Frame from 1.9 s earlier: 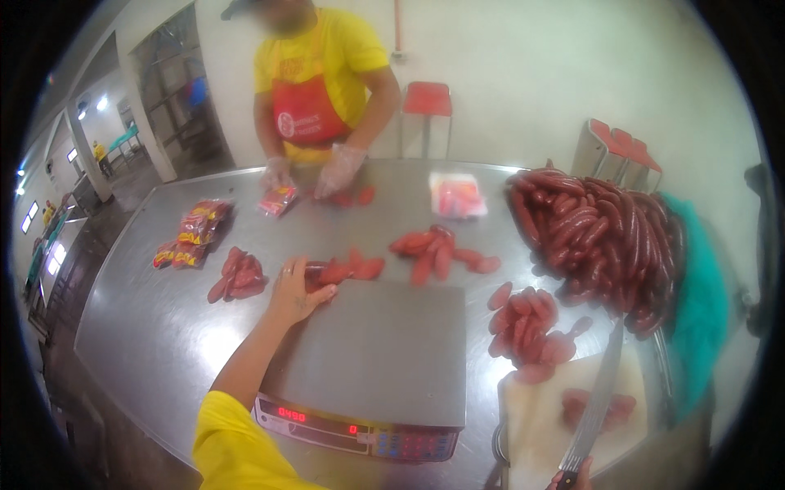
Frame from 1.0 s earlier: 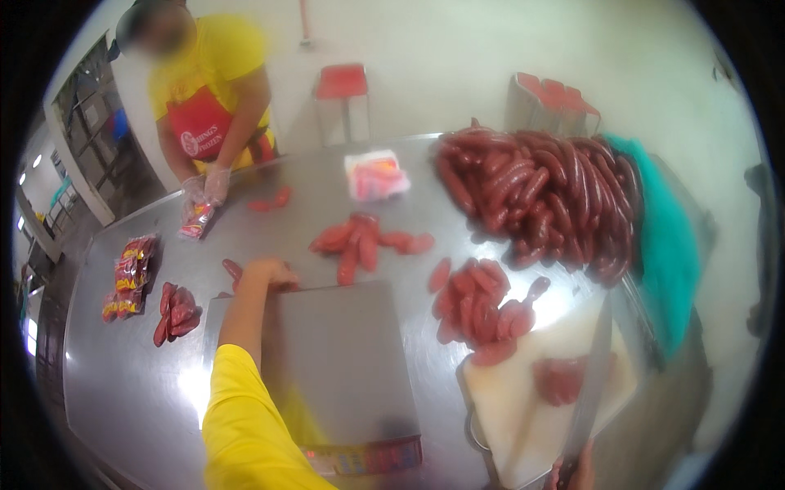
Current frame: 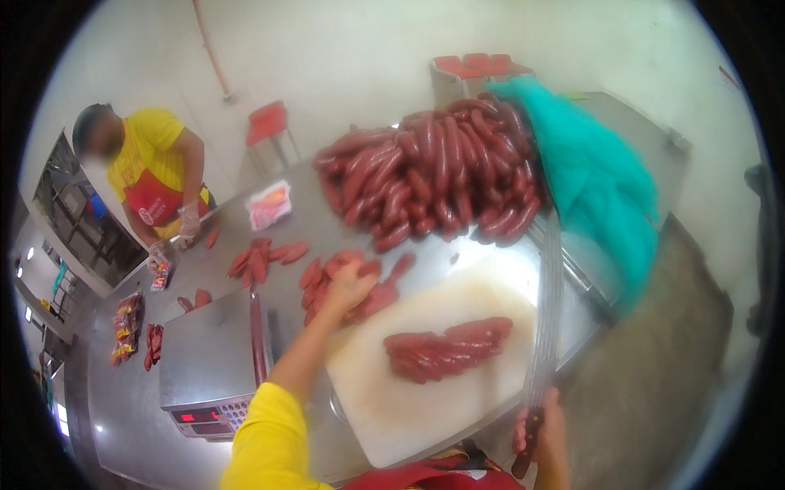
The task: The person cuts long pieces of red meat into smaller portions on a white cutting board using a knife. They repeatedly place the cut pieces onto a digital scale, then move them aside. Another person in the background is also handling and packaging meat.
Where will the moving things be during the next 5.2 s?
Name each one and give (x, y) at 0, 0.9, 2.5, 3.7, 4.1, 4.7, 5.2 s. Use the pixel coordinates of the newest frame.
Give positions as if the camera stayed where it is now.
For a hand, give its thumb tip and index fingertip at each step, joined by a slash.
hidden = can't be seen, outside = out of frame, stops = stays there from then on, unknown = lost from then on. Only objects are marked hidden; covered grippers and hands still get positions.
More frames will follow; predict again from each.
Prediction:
long knife with dark handle: (546, 343) (561, 303) (586, 383) (553, 363) (580, 377) (558, 361) (513, 328)
large portion of sausage slices: (352, 289) (212, 356) (212, 356) (212, 356) (212, 356) (212, 356) (220, 348)
left hand: (372, 278)/(367, 271) (409, 268)/(400, 266) (388, 301)/(376, 276) (387, 297)/(373, 278) (381, 294)/(368, 278) (339, 305)/(328, 290) (228, 340)/(201, 321)
right hand: (559, 388)/(522, 420) (577, 344)/(556, 376) (586, 430)/(548, 451) (564, 409)/(524, 435) (582, 420)/(545, 442) (566, 399)/(532, 425) (535, 370)/(507, 404)

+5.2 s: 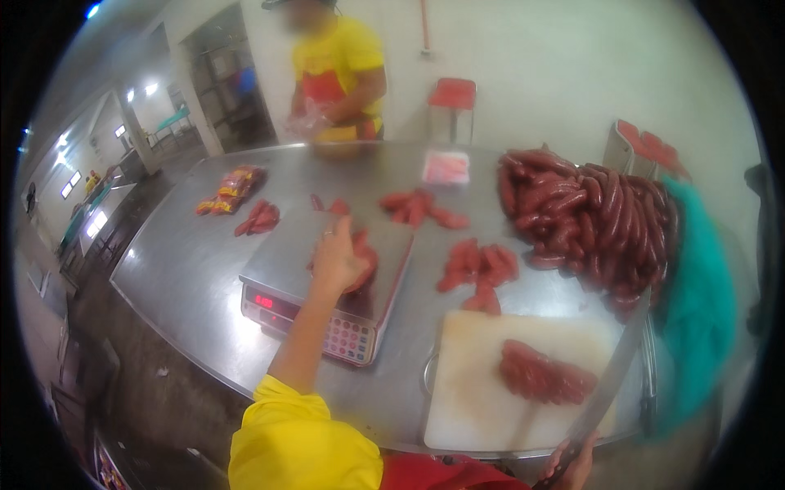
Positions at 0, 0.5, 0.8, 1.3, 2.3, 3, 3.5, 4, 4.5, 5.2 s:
large portion of sausage slices: (356, 261) (340, 267) (340, 267) (339, 263) (331, 264) (354, 271) (337, 265) (337, 265) (337, 265) (350, 267)
left hand: (372, 260)/(355, 227) (442, 340)/(436, 318) (413, 339)/(408, 331) (364, 289)/(353, 267) (394, 319)/(381, 308) (340, 252)/(335, 245) (377, 275)/(377, 258) (418, 293)/(420, 275) (312, 248)/(307, 235) (333, 258)/(324, 258)
right hand: (603, 428)/(565, 445) (603, 429)/(568, 442) (598, 433)/(563, 447) (586, 438)/(548, 453) (591, 436)/(554, 452) (590, 437)/(554, 455) (592, 436)/(555, 451) (595, 437)/(557, 450) (593, 444)/(557, 457) (588, 443)/(552, 457)

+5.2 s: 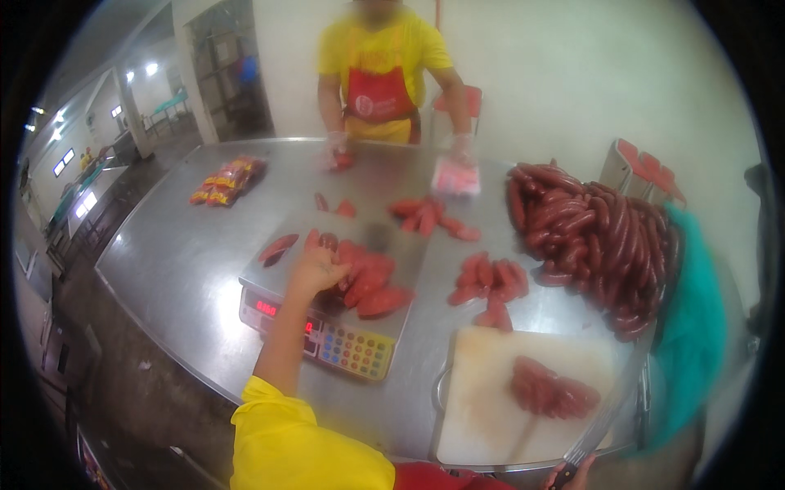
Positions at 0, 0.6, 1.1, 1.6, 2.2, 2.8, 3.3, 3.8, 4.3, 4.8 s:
long knife with dark handle: (611, 410) (611, 409) (610, 408) (611, 403) (418, 363) (369, 359) (503, 376) (547, 386) (576, 376) (549, 358)
large portion of sausage slices: (364, 277) (362, 280) (359, 271) (363, 273) (352, 270) (367, 277) (356, 269) (356, 269) (344, 264) (293, 250)
left hand: (343, 264)/(333, 263) (323, 235)/(314, 229) (372, 288)/(365, 271) (357, 250)/(347, 245) (342, 251)/(344, 239) (348, 261)/(355, 251) (257, 233)/(253, 214) (400, 263)/(388, 242) (411, 293)/(406, 263) (347, 244)/(338, 233)
right hand: (596, 455)/(562, 468) (595, 453)/(561, 468) (594, 453)/(561, 466) (595, 451)/(563, 464) (454, 386)/(434, 429) (396, 370)/(385, 412) (524, 409)/(490, 445) (556, 425)/(529, 454) (577, 423)/(548, 450) (550, 413)/(514, 440)

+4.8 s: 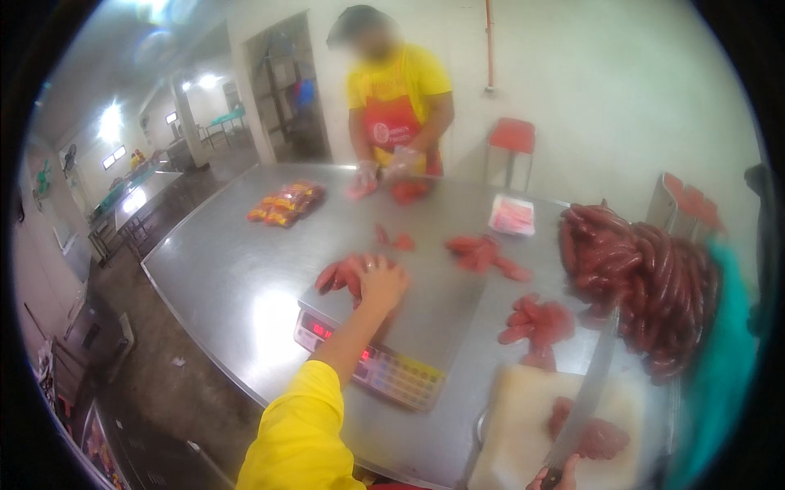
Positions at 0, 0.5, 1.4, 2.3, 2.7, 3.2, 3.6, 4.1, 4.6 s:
long knife with dark handle: (587, 398) (518, 398) (484, 356) (519, 394) (526, 434) (595, 437) (649, 437) (636, 434) (644, 443)
large portion of sausage slices: (352, 278) (309, 289) (315, 288) (311, 245) (314, 244) (308, 249) stops
handful of sausage slices: (537, 321) (537, 321) (537, 321) (537, 321) (537, 321) (537, 321) (541, 322) (558, 328) (442, 275)
left hand: (407, 277)/(398, 266) (327, 263)/(322, 265) (331, 316)/(319, 281) (319, 269)/(313, 241) (312, 268)/(307, 243) (495, 250)/(491, 243) (562, 310)/(536, 298) (569, 331)/(563, 320) (456, 268)/(445, 247)
right hand: (581, 451)/(544, 475) (508, 447)/(463, 467) (479, 412)/(437, 440) (492, 448)/(441, 464) (508, 477)/(458, 478) (579, 482)/outside (631, 480)/outside (626, 473)/(589, 489) (632, 480)/outside

